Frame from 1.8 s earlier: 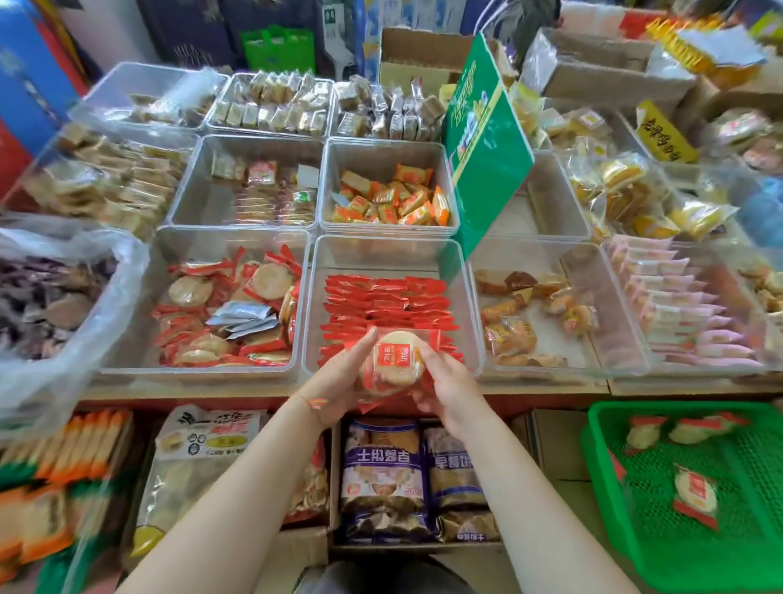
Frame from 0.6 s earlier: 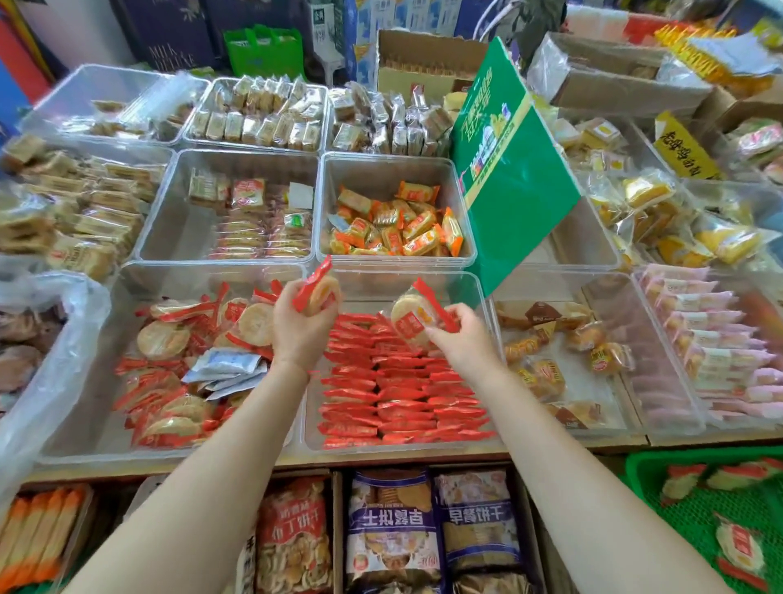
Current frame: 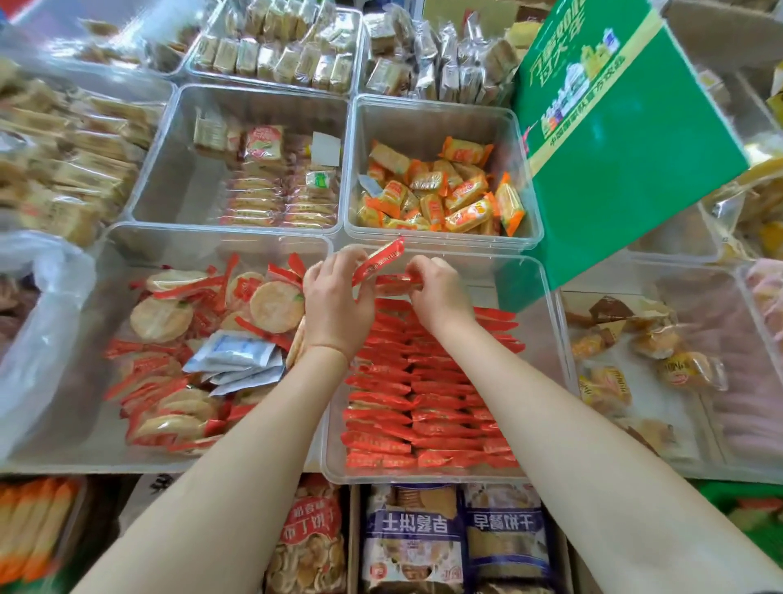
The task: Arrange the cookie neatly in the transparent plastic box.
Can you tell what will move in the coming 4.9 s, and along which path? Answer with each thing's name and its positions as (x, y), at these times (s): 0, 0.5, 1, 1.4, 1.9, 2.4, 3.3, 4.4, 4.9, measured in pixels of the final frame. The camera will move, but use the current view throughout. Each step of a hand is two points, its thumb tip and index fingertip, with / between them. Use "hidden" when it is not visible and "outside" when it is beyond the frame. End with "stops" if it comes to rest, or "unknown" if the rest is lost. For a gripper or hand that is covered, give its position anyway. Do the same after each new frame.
round cookie in red-edged wrapper: (377, 262) (386, 261) (390, 272) (383, 284) stops
round cookie in red-edged wrapper: outside outside outside outside outside outside outside outside (754, 570)
left hand: (368, 277)/(367, 263) (370, 280)/(368, 260) (364, 286)/(376, 256) (368, 293)/(370, 244) (371, 294)/(371, 247) (368, 285)/(372, 252) (746, 521)/(752, 519) outside (764, 582)/(757, 579)
right hand: (422, 285)/(409, 278) (395, 301)/(382, 299) (395, 278)/(386, 248) (409, 283)/(393, 276) (406, 321)/(402, 315) (358, 326)/(369, 284) (772, 514)/(755, 510) outside (776, 523)/(754, 517)

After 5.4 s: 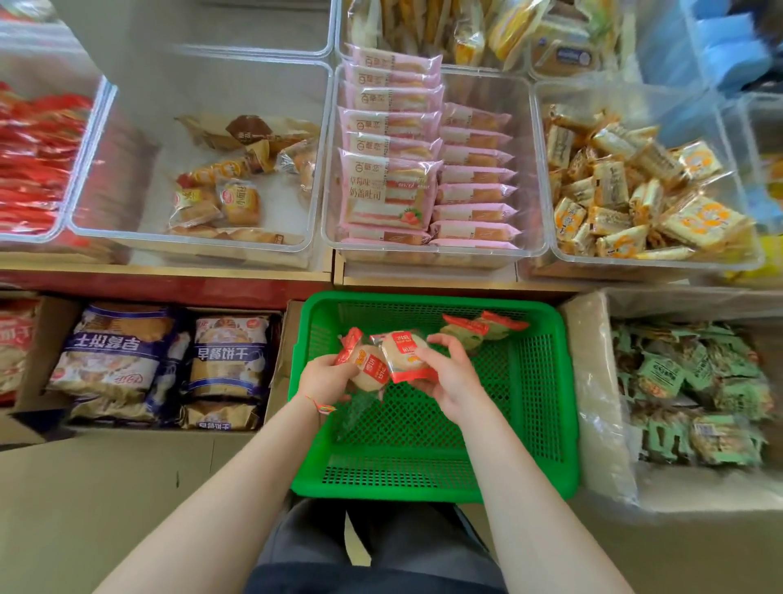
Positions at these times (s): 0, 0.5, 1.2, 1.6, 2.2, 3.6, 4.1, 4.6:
round cookie in red-edged wrapper: (366, 365) (147, 311) outside outside outside outside outside outside
round cookie in red-edged wrapper: (405, 355) (210, 300) outside outside (23, 97) outside (35, 97) (35, 97)
left hand: (354, 371)/(357, 368) (173, 298)/(190, 299) outside outside outside outside outside outside
right hand: (415, 353)/(423, 341) (221, 293)/(222, 279) outside outside (34, 87)/(34, 88) (16, 79)/(8, 84) (8, 102)/(54, 104) outside/(6, 107)

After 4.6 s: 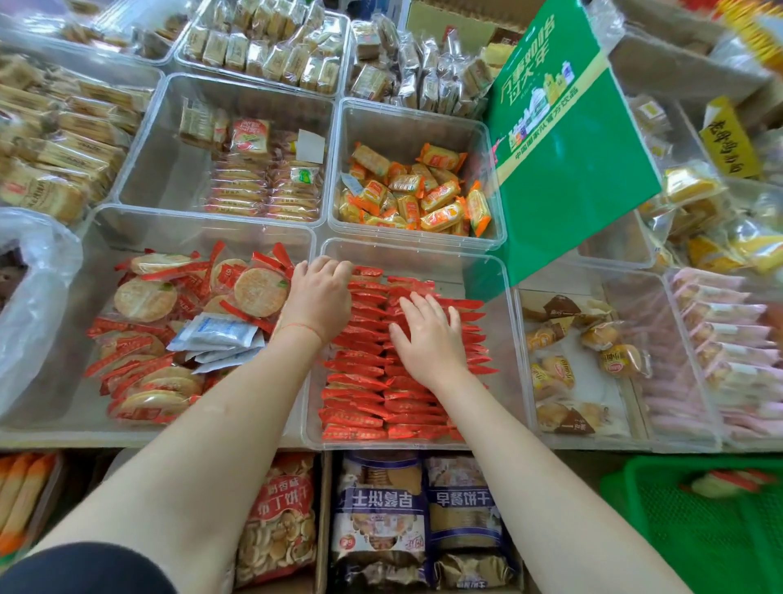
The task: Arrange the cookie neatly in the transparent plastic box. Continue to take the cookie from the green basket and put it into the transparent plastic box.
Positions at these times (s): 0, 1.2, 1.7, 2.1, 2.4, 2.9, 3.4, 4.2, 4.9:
round cookie in red-edged wrapper: (717, 485) (717, 485) (727, 507) (692, 522) (694, 524) (683, 537) (471, 517) (375, 282) (378, 289)
round cookie in red-edged wrapper: (751, 481) (751, 481) (751, 481) (721, 475) (727, 477) (770, 534) (558, 544) (480, 289) (470, 274)
left hand: (339, 285)/(346, 270) (706, 539)/(718, 551) (770, 544)/(710, 479) (734, 511)/(694, 513) (724, 508)/(703, 519) (721, 524)/(706, 533) (496, 518)/(502, 520) (354, 300)/(357, 287) (360, 300)/(362, 283)
right hand: (394, 319)/(403, 296) (726, 498)/(737, 494) (752, 486)/(750, 519) (707, 478)/(726, 479) (707, 478)/(719, 478) (782, 524)/(724, 523) (562, 541)/(528, 527) (492, 296)/(494, 291) (453, 290)/(447, 279)

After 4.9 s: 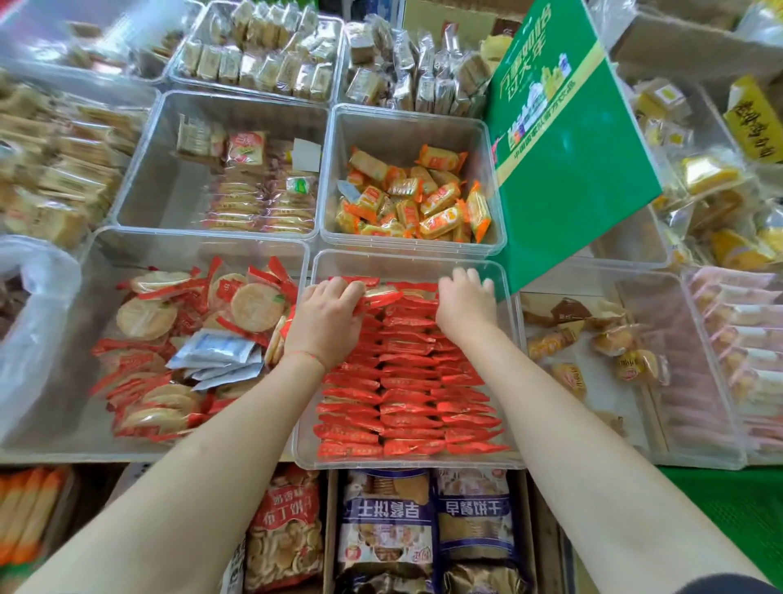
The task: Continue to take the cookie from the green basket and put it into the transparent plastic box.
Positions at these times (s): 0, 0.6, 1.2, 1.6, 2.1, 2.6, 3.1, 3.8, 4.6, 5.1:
round cookie in red-edged wrapper: (466, 285) (459, 271) (457, 290) stops
left hand: (355, 313)/(356, 295) (363, 324)/(361, 295) (365, 323)/(352, 319) (364, 322)/(352, 316) (363, 322)/(350, 318) (362, 324)/(351, 313) (358, 320)/(354, 303) (316, 316)/(312, 280) stops
right hand: (452, 299)/(446, 287) (488, 276)/(477, 265) (481, 294)/(472, 292) (435, 314)/(450, 283) (421, 306)/(445, 285) (378, 338)/(398, 299) (375, 328)/(399, 296) (348, 319)/(367, 288) (349, 289)/(347, 289) (358, 293)/(348, 288)

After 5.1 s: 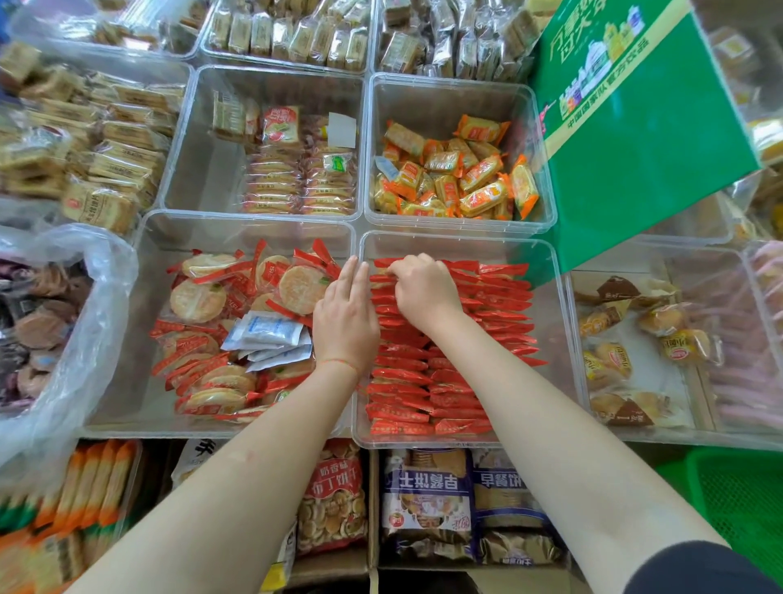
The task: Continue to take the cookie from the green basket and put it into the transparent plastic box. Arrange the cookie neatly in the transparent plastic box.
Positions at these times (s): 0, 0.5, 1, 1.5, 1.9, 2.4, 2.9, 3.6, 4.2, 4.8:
left hand: (365, 300)/(361, 265) (363, 300)/(360, 264) (360, 339)/(355, 297) stops
right hand: (404, 275)/(393, 270) (406, 344)/(394, 345) (394, 388)/(400, 360) (399, 373)/(389, 372) (414, 400)/(422, 384) (413, 389)/(404, 386) (398, 384)/(401, 392) (394, 350)/(395, 346) (396, 342)/(389, 342) (370, 342)/(383, 303)

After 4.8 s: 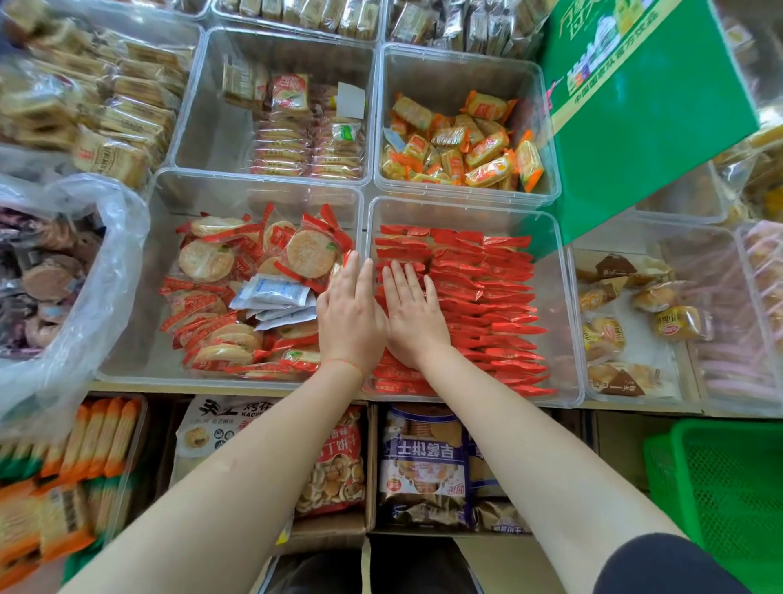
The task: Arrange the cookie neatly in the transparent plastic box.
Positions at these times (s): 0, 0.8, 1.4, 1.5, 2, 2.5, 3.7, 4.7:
left hand: (369, 299)/(364, 258) (420, 288)/(412, 260) (423, 290)/(408, 266) (424, 290)/(408, 265) (422, 291)/(406, 270) (424, 291)/(407, 269) (427, 293)/(416, 258) (384, 359)/(385, 363)
right hand: (378, 305)/(391, 268) (466, 251)/(462, 245) (459, 230)/(461, 232) (464, 238)/(459, 236) (473, 244)/(461, 246) (462, 263)/(459, 254) (452, 297)/(455, 279) (434, 384)/(442, 383)

